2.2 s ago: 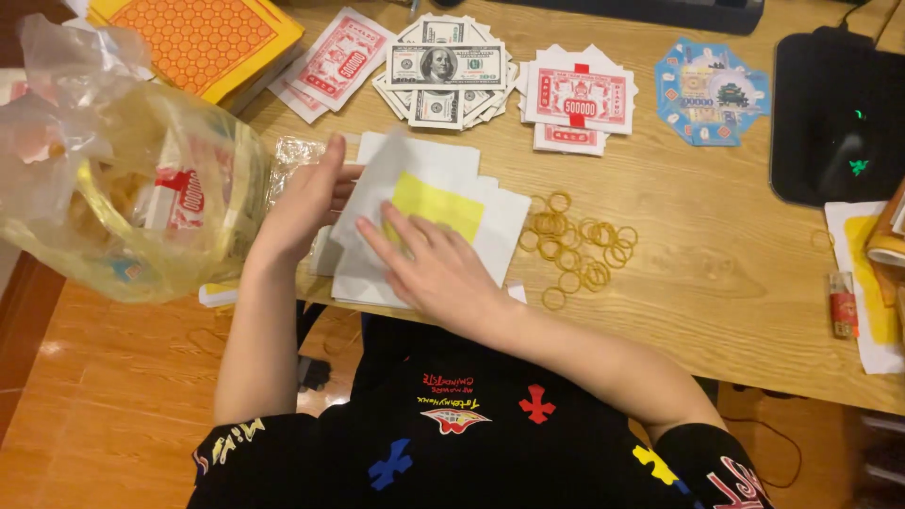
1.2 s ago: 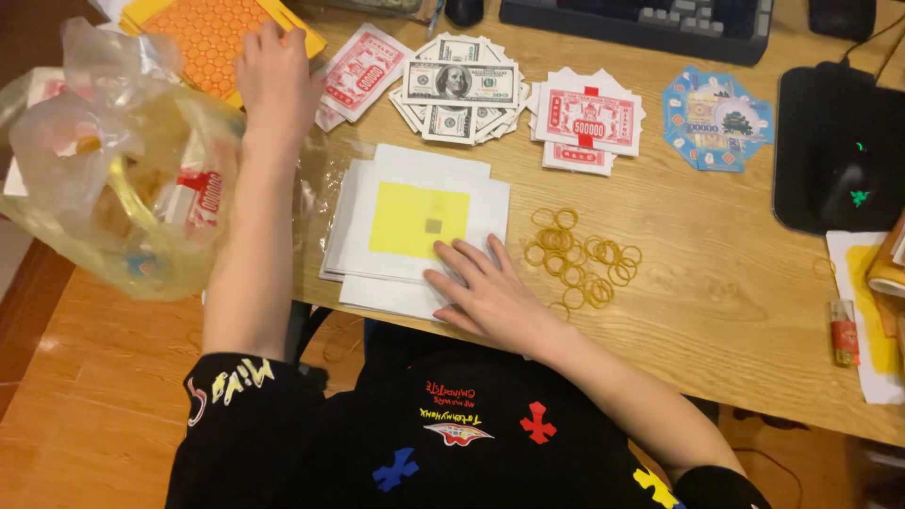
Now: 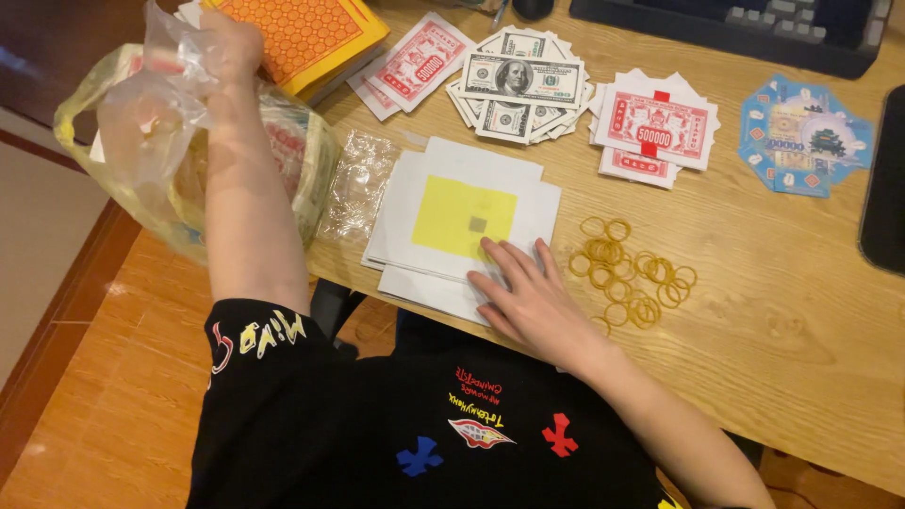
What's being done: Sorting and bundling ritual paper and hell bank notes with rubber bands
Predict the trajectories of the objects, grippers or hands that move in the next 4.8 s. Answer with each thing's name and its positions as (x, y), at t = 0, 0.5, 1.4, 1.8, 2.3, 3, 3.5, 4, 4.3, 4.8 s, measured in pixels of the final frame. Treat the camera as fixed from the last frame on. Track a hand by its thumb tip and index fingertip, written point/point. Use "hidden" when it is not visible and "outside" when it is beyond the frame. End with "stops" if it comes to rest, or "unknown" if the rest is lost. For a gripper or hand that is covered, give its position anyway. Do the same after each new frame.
first sheaf of yellow and red joss paper: (294, 28) (295, 24) (300, 21) (320, 11) (327, 10) (317, 0) outside (743, 249) (739, 261) (743, 269)
left hand: (238, 26)/(234, 31) (242, 22)/(240, 23) (199, 99)/(237, 68) outside outside outside outside (647, 246)/(672, 189) (697, 261)/(714, 220) (724, 301)/(730, 223)
right hand: (481, 310)/(475, 278) (480, 309)/(472, 280) (483, 308)/(472, 279) (483, 309)/(473, 280) (483, 308)/(473, 278) (480, 313)/(471, 280) (512, 290)/(507, 250) (730, 219)/(810, 143) (741, 229)/(773, 146) (767, 277)/(777, 175)

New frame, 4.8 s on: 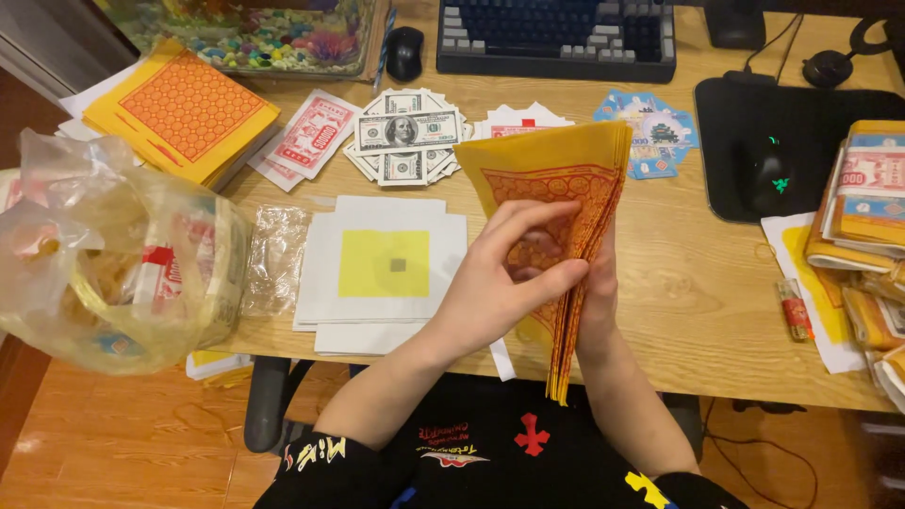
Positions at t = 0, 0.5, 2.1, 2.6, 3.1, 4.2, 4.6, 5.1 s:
first sheaf of yellow and red joss paper: (544, 233) (548, 234) (545, 263) (533, 268) (537, 263) (544, 226) (539, 220) (536, 222)
left hand: (579, 269)/(570, 207) (575, 262)/(569, 203) (524, 246)/(522, 207) (517, 254)/(515, 217) (520, 244)/(514, 207) (574, 266)/(566, 210) (574, 271)/(564, 210) (565, 272)/(554, 209)
right hand: (605, 242)/(595, 164) (614, 256)/(571, 189) unknown

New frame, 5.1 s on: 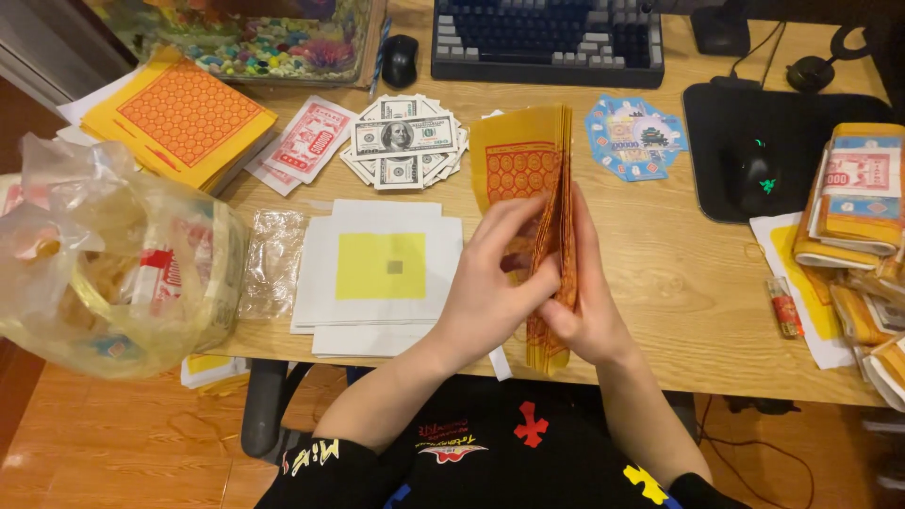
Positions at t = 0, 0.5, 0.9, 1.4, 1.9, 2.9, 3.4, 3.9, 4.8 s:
first sheaf of yellow and red joss paper: (529, 212) (530, 211) (527, 213) (524, 215) (524, 213) (521, 210) (521, 209) (522, 210) (386, 208)
left hand: (557, 259)/(546, 198) (561, 263)/(552, 192) (560, 264)/(550, 193) (558, 264)/(548, 196) (561, 263)/(546, 196) (552, 252)/(545, 203) (553, 253)/(546, 203) (555, 256)/(545, 204) (360, 209)/(347, 167)
right hand: (546, 296)/(578, 187) (548, 291)/(566, 199) (549, 288)/(566, 198) (550, 286)/(567, 198) (549, 284)/(563, 200) (560, 271)/(571, 202) (559, 273)/(569, 205) (558, 272)/(567, 203) (849, 284)/(863, 236)

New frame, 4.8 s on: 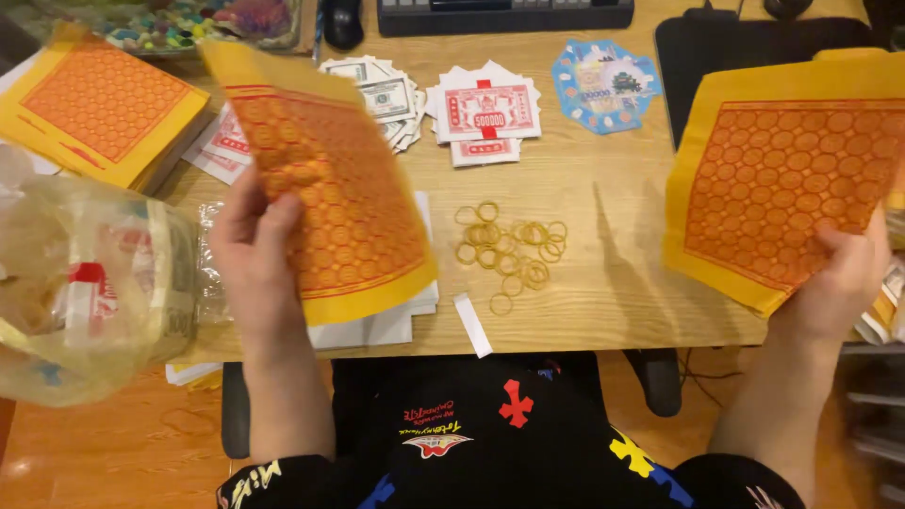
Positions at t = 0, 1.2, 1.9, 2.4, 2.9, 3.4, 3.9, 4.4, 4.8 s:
first sheaf of yellow and red joss paper: (332, 191) (412, 194) (495, 219) (654, 244) (666, 237) (660, 242) (671, 245) stops
second sheaf of yellow and red joss paper: (785, 184) (648, 247) (585, 229) stops
left hand: (296, 198)/(276, 151) (395, 179)/(385, 137) (484, 207)/(477, 163) (646, 310)/(672, 256) (597, 313)/(610, 269) (597, 323)/(610, 279) (239, 128)/(241, 95) (171, 132)/(154, 109) (165, 123)/(150, 109)
right hand: (828, 229)/(843, 176) (697, 289)/(679, 253) (690, 296)/(690, 267) (686, 244)/(703, 212) (711, 233)/(737, 198) (696, 243)/(712, 221) (703, 239)/(715, 220) stops

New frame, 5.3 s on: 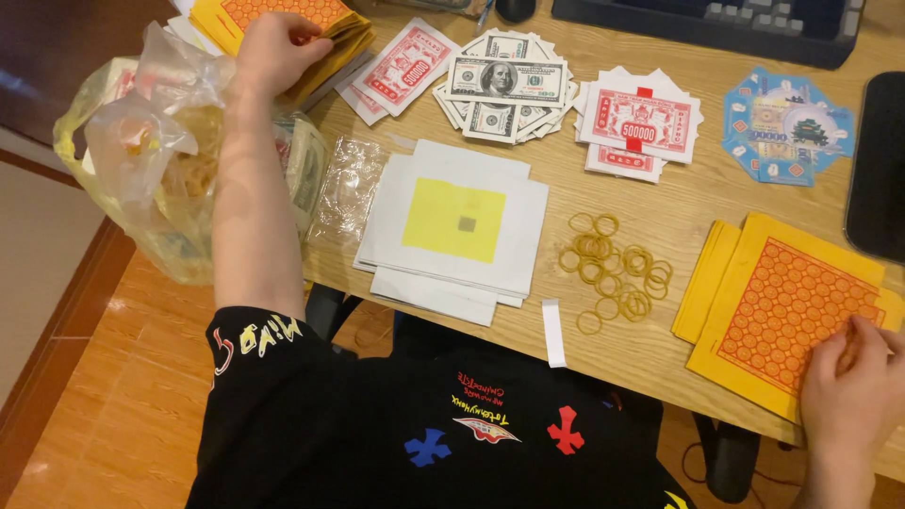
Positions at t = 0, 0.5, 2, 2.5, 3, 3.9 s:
third sheaf of yellow and red joss paper: (279, 14) (283, 13) (708, 253) (679, 193) (633, 209) (626, 210)
left hand: (331, 42)/(320, 36) (326, 39)/(320, 39) (667, 351)/(713, 332) (667, 264)/(669, 219) (692, 290)/(697, 224) (686, 291)/(686, 227)
right hand: (844, 334)/(860, 316) (844, 334)/(862, 315) (863, 307)/(831, 210) (621, 318)/(670, 241) (650, 318)/(746, 229) (673, 319)/(742, 226)

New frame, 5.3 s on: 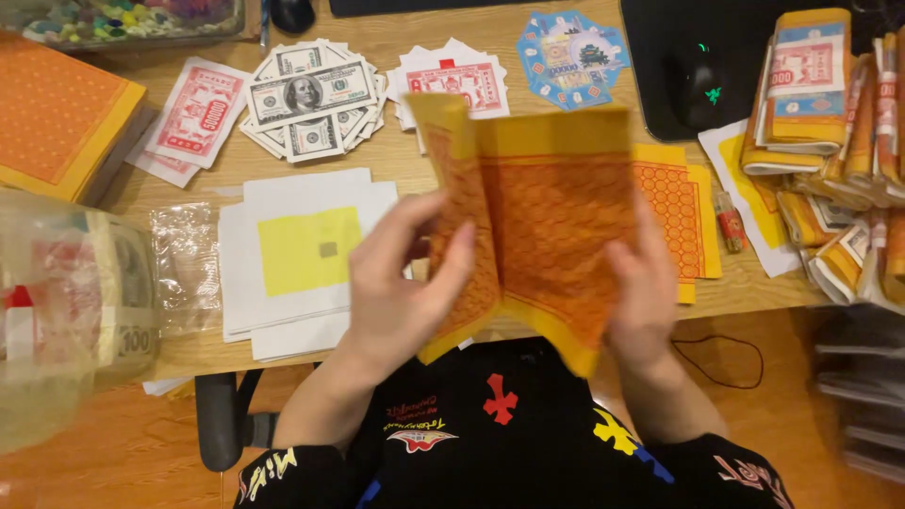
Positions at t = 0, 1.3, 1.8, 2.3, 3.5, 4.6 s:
third sheaf of yellow and red joss paper: (455, 226) (394, 227) (558, 265) (657, 212) (640, 222) (640, 222)
fourth sheaf of yellow and red joss paper: (566, 233) (637, 215) (567, 210) stops
fifth sheaf of yellow and red joss paper: (50, 113) (50, 113) (50, 113) (50, 113) outside (15, 106)
left hand: (463, 230)/(452, 197) (382, 203)/(359, 182) (550, 264)/(524, 224) (604, 332)/(625, 300) (39, 100)/(39, 122) (87, 139)/(69, 131)
right hand: (622, 245)/(641, 185) (653, 255)/(635, 260) (594, 322)/(621, 280) (676, 259)/(681, 244) (607, 353)/(579, 338) (591, 357)/(565, 343)

